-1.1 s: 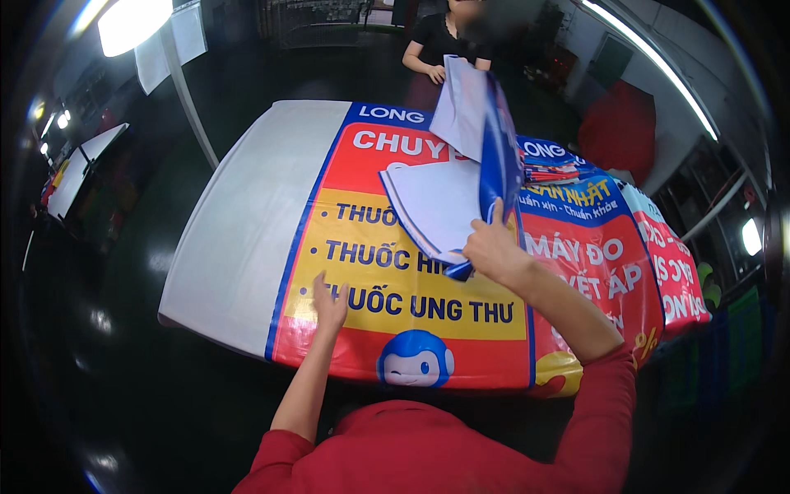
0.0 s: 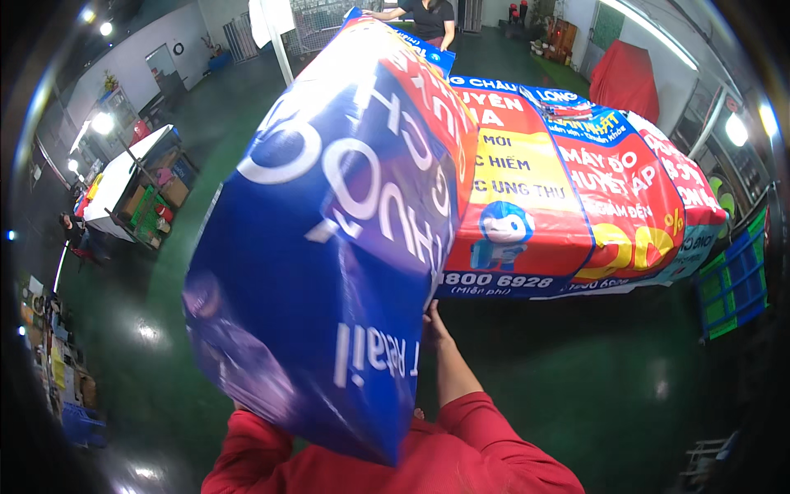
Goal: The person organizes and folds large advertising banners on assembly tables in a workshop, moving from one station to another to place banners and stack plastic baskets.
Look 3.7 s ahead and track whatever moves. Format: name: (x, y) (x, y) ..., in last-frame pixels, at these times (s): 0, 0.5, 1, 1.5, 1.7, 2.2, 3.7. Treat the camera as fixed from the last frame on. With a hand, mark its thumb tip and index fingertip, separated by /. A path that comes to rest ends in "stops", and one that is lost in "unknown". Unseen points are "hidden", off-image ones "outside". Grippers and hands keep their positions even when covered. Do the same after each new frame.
blue, red and yellow pharmacy banner (TIM MẠCH ĐỘT QUỴ): (352, 185) (351, 171) (343, 180) (353, 172) (358, 169) (359, 158) (363, 151)
left hand: (263, 251)/(277, 238) (234, 287)/(235, 287) (238, 315)/(238, 311) (247, 274)/(246, 271) (255, 244)/(251, 240) (261, 229)/(256, 228) (320, 158)/(317, 147)
right hand: (433, 303)/(412, 313) (489, 301)/(491, 300) (467, 340)/(474, 339) (462, 304)/(477, 298) (463, 268)/(476, 264) (472, 244)/(481, 246) (407, 160)/(417, 152)

